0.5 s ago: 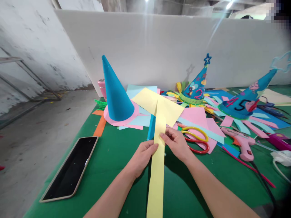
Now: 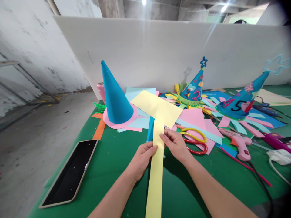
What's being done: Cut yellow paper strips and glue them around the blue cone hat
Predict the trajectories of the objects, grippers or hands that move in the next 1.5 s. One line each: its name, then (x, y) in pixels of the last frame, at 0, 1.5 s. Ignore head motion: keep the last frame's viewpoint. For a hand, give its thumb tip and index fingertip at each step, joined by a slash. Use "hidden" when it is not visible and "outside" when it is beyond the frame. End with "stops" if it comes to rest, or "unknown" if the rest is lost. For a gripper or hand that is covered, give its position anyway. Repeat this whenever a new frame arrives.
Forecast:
long yellow paper strip: (155, 187) (147, 191)
left hand: (160, 145)/(164, 147) (155, 143)/(154, 149)
right hand: (161, 135)/(160, 140) (187, 135)/(187, 136)

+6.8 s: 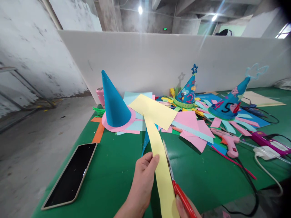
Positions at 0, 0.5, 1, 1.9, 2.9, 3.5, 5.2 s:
long yellow paper strip: (167, 197) (166, 196) (163, 200) (158, 216) (91, 166) (101, 190) (88, 194)
short yellow paper strip: (151, 126) (151, 126) (154, 130) (152, 134) (204, 117) (177, 171) (182, 174)
blue triangular paper scrap: (146, 139) (146, 139) (146, 139) (146, 139) (146, 139) (147, 129) (143, 127)
left hand: (161, 155)/(162, 164) (161, 156)/(161, 167) (163, 166)/(164, 172) (158, 172)/(159, 181) (140, 149)/(131, 156) (152, 175)/(152, 184) (145, 169)/(140, 172)

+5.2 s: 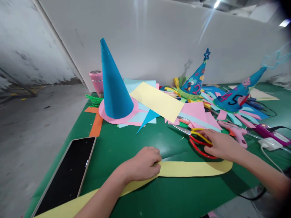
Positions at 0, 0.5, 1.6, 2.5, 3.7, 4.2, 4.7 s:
long yellow paper strip: (91, 199) (96, 200) (135, 186) (133, 179) stops
short yellow paper strip: (200, 169) (199, 163) (174, 123) (174, 121) (172, 124) stops
pink hot glue gun: (236, 131) (236, 131) (236, 131) (236, 131) hidden (264, 124) (214, 139)
left hand: (158, 165)/(153, 169) (162, 162)/(158, 168) (172, 156)/(165, 163) (192, 198)/(185, 161) (186, 193)/(185, 167) (187, 192)/(185, 167) (184, 194)/(177, 168)

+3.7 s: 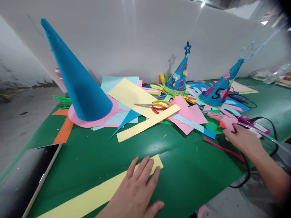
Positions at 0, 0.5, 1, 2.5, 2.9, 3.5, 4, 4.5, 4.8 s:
pink hot glue gun: hidden (242, 117) (190, 138) (199, 166) (200, 167) (200, 168) (200, 168) (203, 169) (200, 168)
left hand: (161, 202)/(162, 171) (162, 201)/(162, 171) (156, 206)/(154, 174) (156, 213)/(159, 177) (156, 210)/(159, 178) (158, 214)/(159, 177) (156, 209)/(159, 176) (159, 209)/(159, 178) (160, 210)/(158, 178)

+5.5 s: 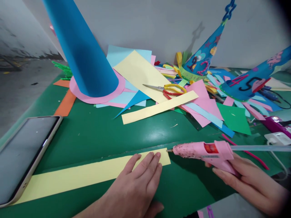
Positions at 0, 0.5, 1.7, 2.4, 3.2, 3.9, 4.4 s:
pink hot glue gun: (208, 153) (206, 151) (209, 156) (208, 158) (204, 149) (211, 161) (206, 151)
left hand: (155, 198)/(163, 168) (155, 198)/(163, 168) (154, 197)/(163, 168) (156, 199)/(163, 168) (162, 204)/(163, 170) (157, 200)/(163, 169) unknown
right hand: (216, 175)/(203, 160) (217, 175)/(203, 161) (218, 178)/(204, 164) (216, 180)/(202, 164) (212, 171)/(201, 161) (220, 184)/(206, 167) (215, 174)/(205, 167)

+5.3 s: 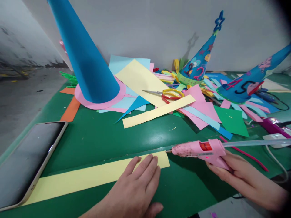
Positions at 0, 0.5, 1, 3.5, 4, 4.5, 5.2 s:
short yellow paper strip: (159, 111) (159, 111) (163, 111) (159, 115) (158, 113) (150, 132) (140, 146)
pink hot glue gun: (204, 151) (210, 162) (212, 145) hidden hidden (231, 152) (209, 135)
left hand: (157, 204)/(162, 171) (160, 204)/(161, 169) (148, 137)/(146, 133) (158, 119)/(154, 117) (160, 126)/(163, 117) (160, 135)/(157, 142) (154, 132)/(154, 145)
right hand: (212, 171)/(198, 151) (221, 187)/(207, 169) (219, 162)/(205, 157) unknown

